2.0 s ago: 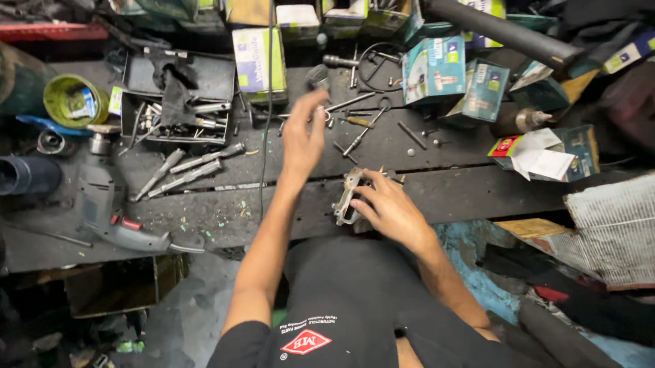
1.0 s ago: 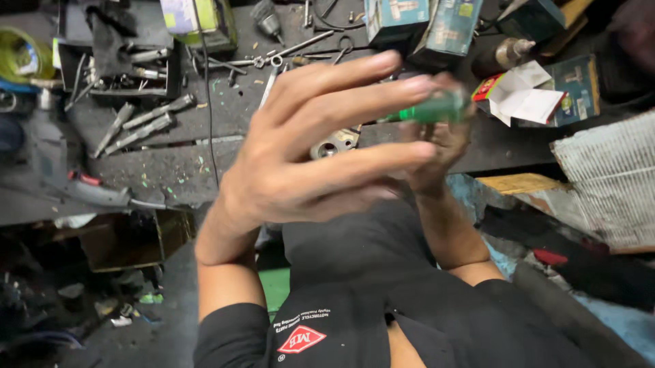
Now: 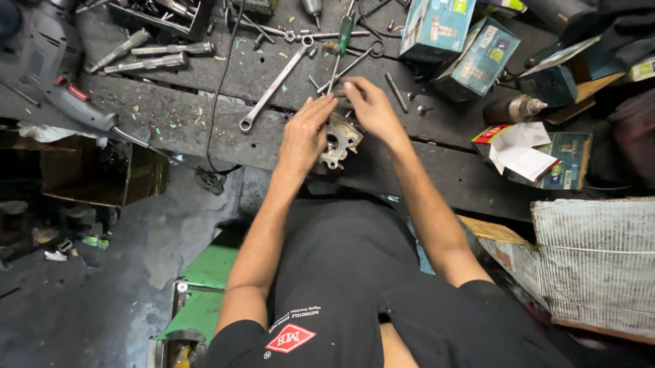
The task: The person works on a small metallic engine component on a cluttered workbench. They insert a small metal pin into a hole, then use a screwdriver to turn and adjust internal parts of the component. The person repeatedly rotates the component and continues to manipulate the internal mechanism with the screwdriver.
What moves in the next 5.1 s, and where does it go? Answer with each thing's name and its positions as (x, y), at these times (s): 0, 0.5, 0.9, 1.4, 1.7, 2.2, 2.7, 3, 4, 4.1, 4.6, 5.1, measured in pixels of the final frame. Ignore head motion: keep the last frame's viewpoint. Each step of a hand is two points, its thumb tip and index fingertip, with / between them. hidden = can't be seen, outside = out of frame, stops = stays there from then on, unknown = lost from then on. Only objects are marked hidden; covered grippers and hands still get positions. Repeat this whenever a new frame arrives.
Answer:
small metal engine cylinder head: (338, 140) (331, 129) (338, 125) (330, 143) (335, 152) (342, 156) (348, 155) (349, 146) (357, 150) (359, 149) (359, 144) (364, 141)
green-handled screwdriver: (342, 47) (408, 17) (461, 89) (473, 153) (437, 173) (374, 163) (376, 173) (377, 181) (369, 154) (366, 139) (415, 137) (393, 95)
left hand: (322, 121)/(335, 98) (328, 136)/(328, 117) (324, 123)/(326, 108) (320, 118)/(320, 99) (302, 145)/(290, 130) (329, 138)/(321, 128) (328, 154)/(329, 149) (325, 148)/(326, 146) (357, 120)/(360, 111) (358, 120)/(361, 111) (358, 116)/(362, 108) (363, 116)/(366, 107)
right hand: (347, 87)/(342, 82) (400, 81)/(404, 51) (439, 130)/(425, 130) (486, 158)/(500, 139) (475, 189)/(448, 162) (424, 185)/(393, 173) (417, 207)/(407, 203) (413, 215)/(406, 217) (394, 161)/(402, 183) (387, 134)/(395, 160) (484, 119)/(469, 145) (451, 42)/(428, 79)

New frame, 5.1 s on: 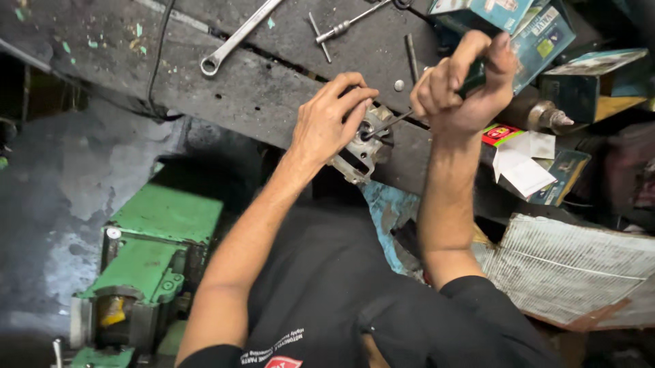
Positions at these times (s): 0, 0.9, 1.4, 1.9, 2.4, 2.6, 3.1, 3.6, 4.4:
small metal engine cylinder head: (361, 141) (365, 148) (361, 152) (358, 163) (360, 160) (363, 158) (366, 152) (366, 160) (362, 168)
green-handled screwdriver: (422, 107) (411, 150) (425, 147) (392, 211) (333, 230) (343, 224) (352, 212) (399, 217) (409, 205)
left hand: (365, 105)/(371, 94) (370, 108)/(374, 98) (370, 109)/(373, 100) (368, 121)/(372, 113) (362, 122)/(366, 111) (362, 119)/(366, 108) (366, 113)/(369, 103) (384, 122)/(390, 110) (397, 138)/(406, 130)
right hand: (513, 50)/(463, 88) (469, 157)/(443, 173) (501, 113)/(467, 139) (454, 214)/(423, 215) (291, 245)/(296, 244) (312, 245)/(311, 249) (311, 228)/(317, 243) (411, 248)/(405, 257) (427, 248)/(422, 253)

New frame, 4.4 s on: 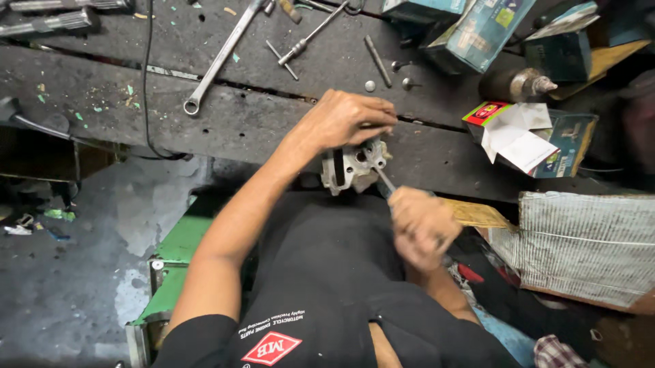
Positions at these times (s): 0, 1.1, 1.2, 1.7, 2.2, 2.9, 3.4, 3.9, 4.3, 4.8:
small metal engine cylinder head: (354, 160) (374, 147) (377, 139) (372, 137) (367, 139) (363, 127) (362, 127) (367, 132) (368, 127) (366, 134)
green-handled screwdriver: (395, 191) (420, 212) (404, 218) (409, 192) (381, 204) (378, 196) (419, 179) (424, 185) (418, 191) (405, 198)
left hand: (384, 123)/(392, 111) (353, 116)/(356, 99) (352, 115)/(358, 99) (353, 115)/(354, 110) (351, 114)/(351, 109) (347, 100)/(350, 99) (355, 96)/(354, 88) (359, 101)/(354, 94) (357, 95)/(351, 92) (360, 110)/(347, 97)
right hand: (415, 234)/(421, 239) (450, 251)/(445, 244) (428, 266)/(421, 255) (455, 214)/(432, 221) (409, 235)/(398, 243) (418, 243)/(402, 239) (478, 210)/(453, 216) (476, 213)/(452, 217) (459, 218)/(440, 229) (441, 240)/(429, 236)

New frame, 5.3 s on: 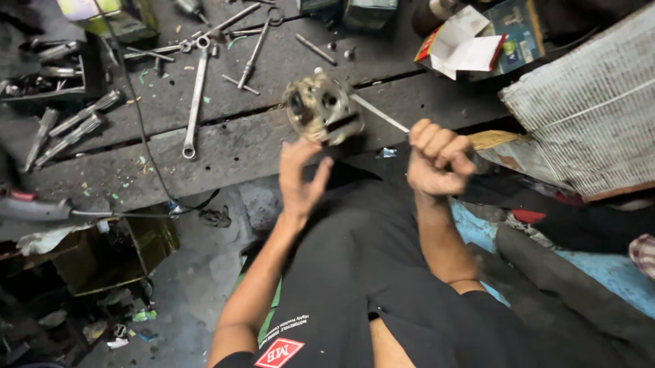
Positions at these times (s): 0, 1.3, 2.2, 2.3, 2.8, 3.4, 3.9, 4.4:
small metal engine cylinder head: (323, 108) (305, 123) (309, 117) (309, 114) (314, 117) stops
green-handled screwdriver: (408, 131) (392, 139) (313, 95) (330, 86) (318, 88) (351, 78) (329, 86) (347, 73)
left hand: (328, 161)/(319, 151) (310, 152)/(273, 133) (320, 128)/(276, 115) (321, 129)/(274, 114) (327, 133)/(276, 115) (331, 138)/(279, 116) (332, 140)/(282, 116) (331, 132)/(284, 117)
right hand: (454, 155)/(444, 163) (462, 158)/(442, 161) (336, 82)/(354, 103) (339, 89)/(354, 107) (400, 85)/(395, 96) (390, 66)/(388, 92) (388, 65)/(393, 86) (398, 52)/(390, 89)

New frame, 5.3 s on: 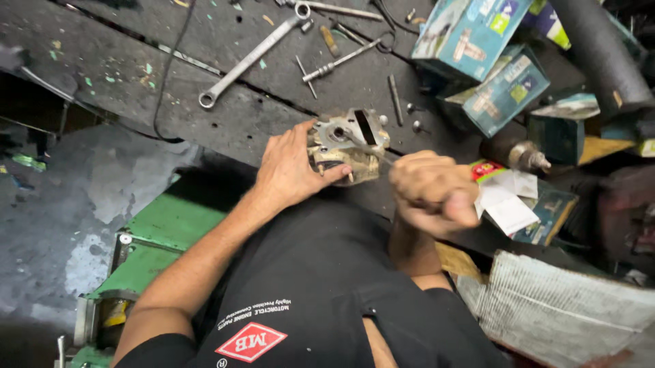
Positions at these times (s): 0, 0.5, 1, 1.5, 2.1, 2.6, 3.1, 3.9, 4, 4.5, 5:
green-handled screwdriver: (396, 167) (436, 179) (394, 153) (412, 154) (415, 155) (419, 124) (414, 125) (417, 153) (411, 171) (417, 164) (407, 187)
left hand: (347, 172)/(312, 121) (346, 173)/(313, 118) (344, 177)/(312, 113) (336, 188)/(320, 115) (338, 182)/(325, 116) (337, 190)/(328, 123) stops
right hand: (465, 206)/(437, 213) (484, 222)/(459, 216) (439, 174)/(439, 180) (476, 165)/(457, 173) (480, 157)/(458, 169) (480, 116)/(458, 131) (468, 112)/(448, 129) (485, 146)/(463, 159) (475, 180)/(453, 187) (481, 178)/(460, 184) (461, 215)/(444, 214)

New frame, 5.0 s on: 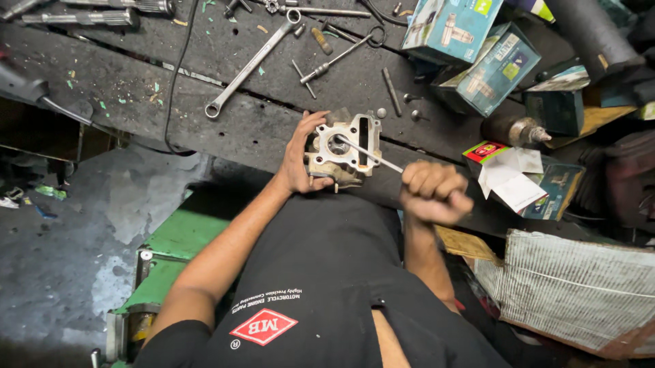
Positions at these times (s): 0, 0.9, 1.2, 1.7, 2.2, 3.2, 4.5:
small metal engine cylinder head: (343, 149) (358, 146) (358, 152) (379, 148) (381, 151) (379, 151) (381, 146)
green-handled screwdriver: (403, 172) (386, 196) (353, 235) (361, 231) (361, 213) (352, 207) (364, 208)
left hand: (336, 179)/(322, 119) (353, 166)/(333, 109) (367, 185)/(326, 129) (396, 182)/(344, 115) (394, 186)/(347, 122) (391, 183)/(347, 122) (388, 180)/(347, 117)
right hand: (458, 193)/(442, 195) (400, 231)/(398, 233) (339, 283)/(347, 273) (329, 258)/(334, 260) (325, 251)/(334, 231) (307, 245)/(321, 221) (335, 235)/(338, 238)

